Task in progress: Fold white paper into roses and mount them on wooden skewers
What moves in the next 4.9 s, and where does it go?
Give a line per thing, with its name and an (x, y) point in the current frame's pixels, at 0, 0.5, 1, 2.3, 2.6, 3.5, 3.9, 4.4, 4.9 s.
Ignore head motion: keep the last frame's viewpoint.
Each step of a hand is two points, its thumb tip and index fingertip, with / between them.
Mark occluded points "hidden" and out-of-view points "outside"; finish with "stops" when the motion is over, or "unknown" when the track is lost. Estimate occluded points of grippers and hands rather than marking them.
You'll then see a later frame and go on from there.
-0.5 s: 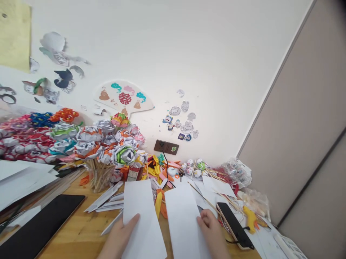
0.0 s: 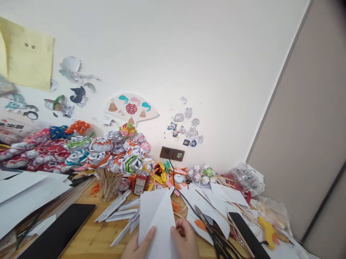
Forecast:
white paper sheet: (157, 224) (164, 225) (171, 225) (169, 235) (167, 233) (155, 240) (153, 244) (153, 244) (155, 245)

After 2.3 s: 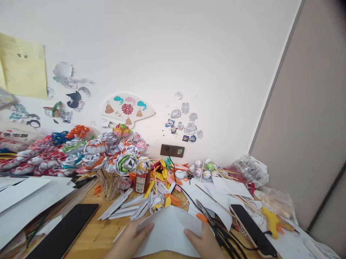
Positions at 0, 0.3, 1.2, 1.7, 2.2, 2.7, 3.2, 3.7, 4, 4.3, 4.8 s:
white paper sheet: (169, 230) (167, 228) (154, 236) (153, 239) (153, 239) (154, 240) (157, 241) (156, 241) (156, 238) (155, 237) (151, 230)
left hand: (155, 222)/(158, 225) (156, 222)/(159, 224) (155, 215)/(152, 220) (148, 212)/(152, 218) (148, 214)/(152, 219) (156, 218)/(155, 225) (156, 223)/(157, 236) (156, 223)/(158, 232) (155, 220)/(154, 232) (154, 219)/(153, 232) (148, 212)/(149, 219)
right hand: (188, 227)/(189, 219) (183, 221)/(182, 214) (165, 217)/(168, 208) (163, 217)/(158, 216) (162, 218)/(158, 216) (162, 218)/(158, 214) (168, 212)/(166, 224) (167, 212)/(165, 223) (167, 213)/(164, 224) (167, 213)/(167, 225) (164, 217)/(160, 225)

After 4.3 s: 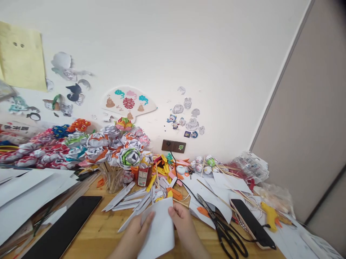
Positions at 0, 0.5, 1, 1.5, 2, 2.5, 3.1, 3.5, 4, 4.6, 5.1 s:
white paper sheet: (158, 229) (154, 221) (152, 216) (153, 216) (153, 210) (158, 218) (162, 209) (164, 207) (165, 210) (173, 220) (172, 222)
left hand: (157, 212)/(156, 224) (151, 205)/(152, 211) (146, 199)/(147, 206) (146, 201)/(148, 209) (154, 216)/(157, 203) (158, 239)/(153, 196) (151, 214)/(159, 199) (150, 217)/(161, 201) (147, 222)/(159, 205) (160, 228)/(167, 229) (162, 222)/(160, 221)
right hand: (170, 207)/(170, 217) (167, 210)/(162, 217) (169, 209)/(164, 216) (168, 208)/(163, 220) (162, 218)/(164, 203) unknown

